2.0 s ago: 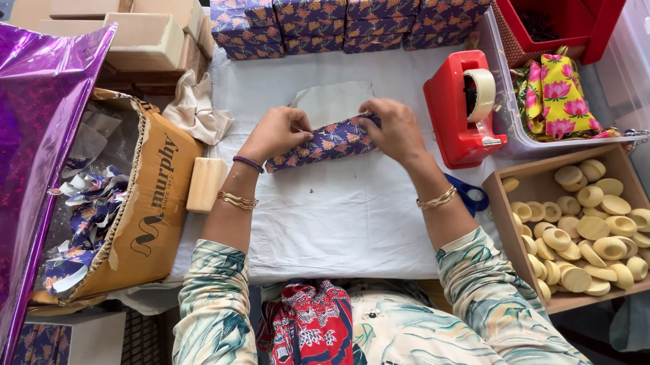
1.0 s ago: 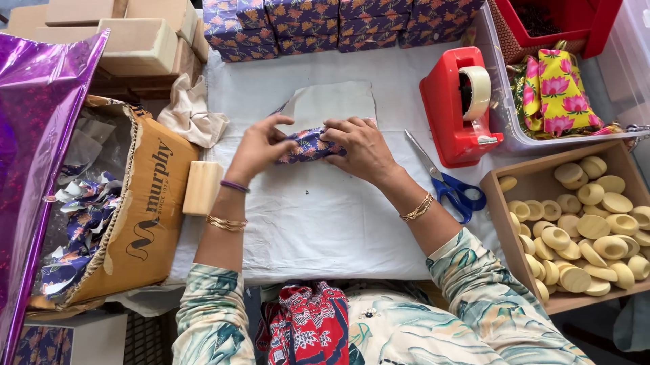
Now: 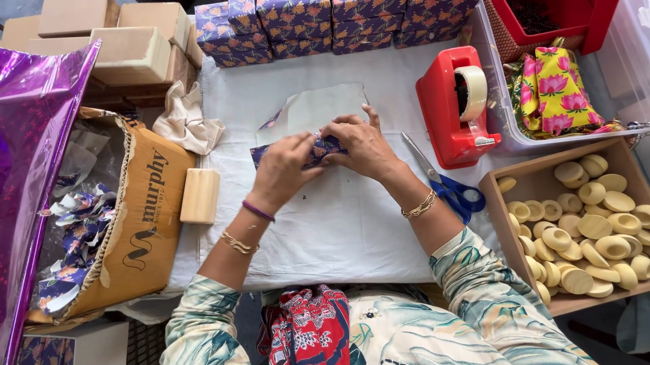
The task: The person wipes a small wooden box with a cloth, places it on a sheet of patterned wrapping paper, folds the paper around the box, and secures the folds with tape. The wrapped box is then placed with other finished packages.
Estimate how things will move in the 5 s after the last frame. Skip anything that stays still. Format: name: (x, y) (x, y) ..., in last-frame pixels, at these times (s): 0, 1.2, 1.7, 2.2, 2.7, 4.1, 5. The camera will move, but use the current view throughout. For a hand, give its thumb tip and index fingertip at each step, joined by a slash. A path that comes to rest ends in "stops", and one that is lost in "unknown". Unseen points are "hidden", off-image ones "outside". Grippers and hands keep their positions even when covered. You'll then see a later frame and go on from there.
box in purple floral wrapping paper: (317, 149) (310, 132) (311, 136) (310, 142) (309, 144) (322, 149) (328, 151)
left hand: (314, 158)/(310, 136) (307, 146)/(300, 124) (306, 148)/(302, 131) (303, 110)/(295, 111) (296, 127)/(297, 120) (309, 144)/(306, 143) (317, 173)/(316, 161)
right hand: (325, 163)/(323, 136) (339, 132)/(327, 125) (326, 147)/(321, 129) (329, 152)/(322, 128) (330, 154)/(312, 127) (327, 162)/(330, 147) (336, 168)/(326, 122)

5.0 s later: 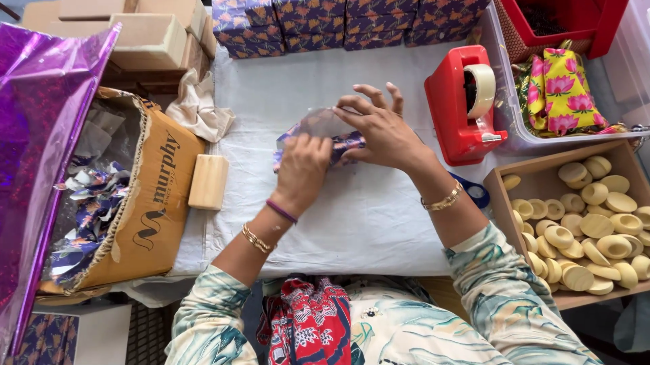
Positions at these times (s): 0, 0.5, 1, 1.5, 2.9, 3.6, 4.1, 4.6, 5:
box in purple floral wrapping paper: (335, 144) (340, 160) (337, 163) (332, 165) (345, 160) stops
left hand: (323, 166)/(323, 154) (330, 164)/(324, 139) (328, 161)/(322, 154) (326, 158)/(320, 155) (340, 178)/(335, 153) stops
right hand: (342, 161)/(335, 115) (354, 165)/(351, 139) (348, 151)/(353, 141) (347, 152)/(355, 147) (489, 128)/(497, 126) (496, 142)/(530, 122) (493, 146)/(517, 124) stops

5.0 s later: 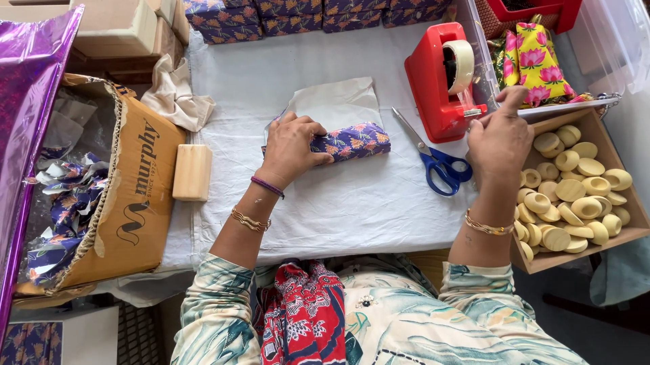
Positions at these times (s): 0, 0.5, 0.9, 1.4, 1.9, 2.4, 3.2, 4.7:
box in purple floral wrapping paper: (333, 142) (336, 144) (333, 147) (333, 148) (334, 148) (333, 148) (317, 151) (321, 108)
left hand: (332, 163)/(323, 138) (332, 161)/(325, 137) (332, 163)/(324, 138) (333, 164)/(324, 138) (332, 162)/(321, 110) (332, 162)/(320, 108) (315, 105)/(305, 68) (293, 134)/(298, 131)
right hand: (475, 122)/(501, 99) (385, 135)/(396, 109) (334, 127)/(331, 113) (331, 132)/(324, 110) (330, 133)/(335, 118) (327, 121)/(331, 117) (342, 165)/(337, 142) (334, 117)/(328, 106)

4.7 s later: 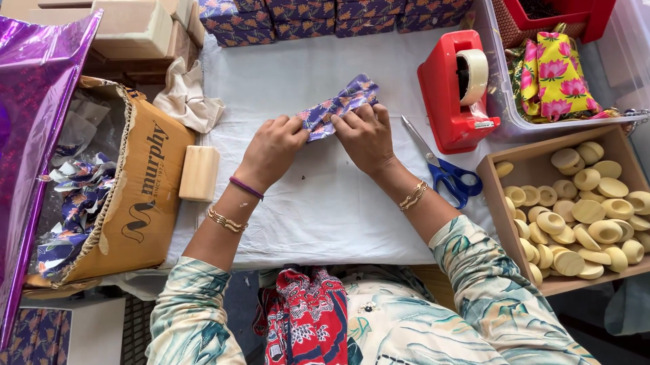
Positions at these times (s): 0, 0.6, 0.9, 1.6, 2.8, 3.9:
box in purple floral wrapping paper: (325, 116) (322, 120) (321, 118) (306, 97) (310, 92) (316, 92)
left hand: (296, 141)/(302, 138) (274, 150)/(280, 130) (308, 134)/(316, 118) (294, 105)/(299, 96) (298, 95)/(300, 93) (303, 98)/(303, 91)
right hand: (338, 125)/(332, 114) (337, 127)/(336, 128) (337, 127)/(336, 129) (320, 107)/(314, 93) (461, 84)/(463, 84) (499, 111)/(514, 103)

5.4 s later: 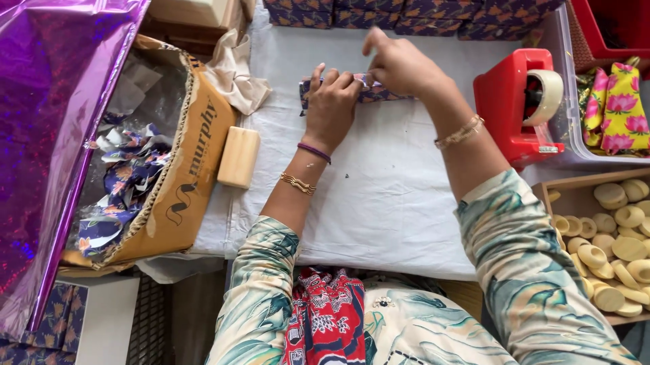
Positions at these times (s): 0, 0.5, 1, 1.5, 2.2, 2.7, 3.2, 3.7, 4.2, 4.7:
box in purple floral wrapping paper: (365, 89) (365, 88) (365, 88) (366, 88) (370, 87) (417, 74) (417, 124) (406, 113) (407, 98) (410, 96)
left hand: (355, 87)/(359, 83) (353, 88)/(358, 87) (353, 88)/(359, 86) (352, 88)/(357, 85) (358, 91)/(362, 83) (379, 103)/(384, 75) (429, 168)/(407, 128) (390, 129)/(373, 132) (419, 107)/(424, 83) (395, 84)/(409, 67)
right hand: (375, 74)/(373, 52) (384, 94)/(383, 84) (373, 84)/(377, 58) (374, 83)/(378, 54) (406, 70)/(430, 27) (447, 102)/(480, 61) (422, 116)/(438, 91) (415, 122)/(431, 99) (399, 134)/(418, 109) (401, 137)/(436, 104)

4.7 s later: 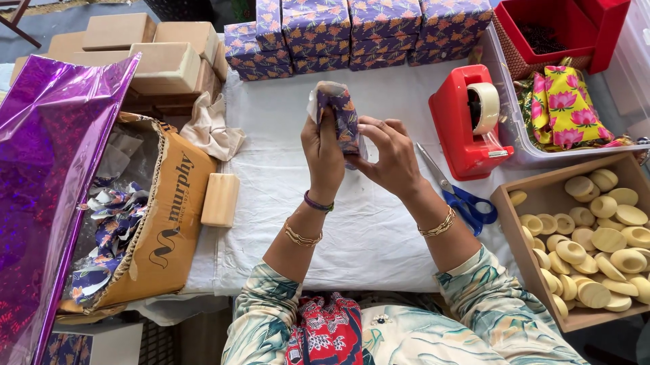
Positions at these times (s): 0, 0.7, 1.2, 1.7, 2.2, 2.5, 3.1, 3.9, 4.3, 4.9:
box in purple floral wrapping paper: (340, 122) (352, 132) (338, 146) (349, 140) (353, 144) (359, 143) (353, 158) (360, 153) (372, 152) (372, 166)
left hand: (325, 114)/(336, 98) (337, 120)/(340, 76) (337, 123)/(343, 111) (348, 134)/(359, 109) (353, 136)/(359, 122) (354, 124)/(355, 101) (344, 117)/(343, 120) (359, 173)/(367, 134) (366, 168)/(373, 151) (360, 157)/(358, 144)
right hand: (342, 159)/(360, 126) (349, 169)/(353, 121) (346, 179)/(350, 134) (357, 171)/(354, 136) (358, 168)/(362, 129) (360, 166)/(372, 113) (357, 189)/(358, 134) (360, 172)/(376, 111) (372, 169)/(377, 127) (374, 178)/(378, 137)

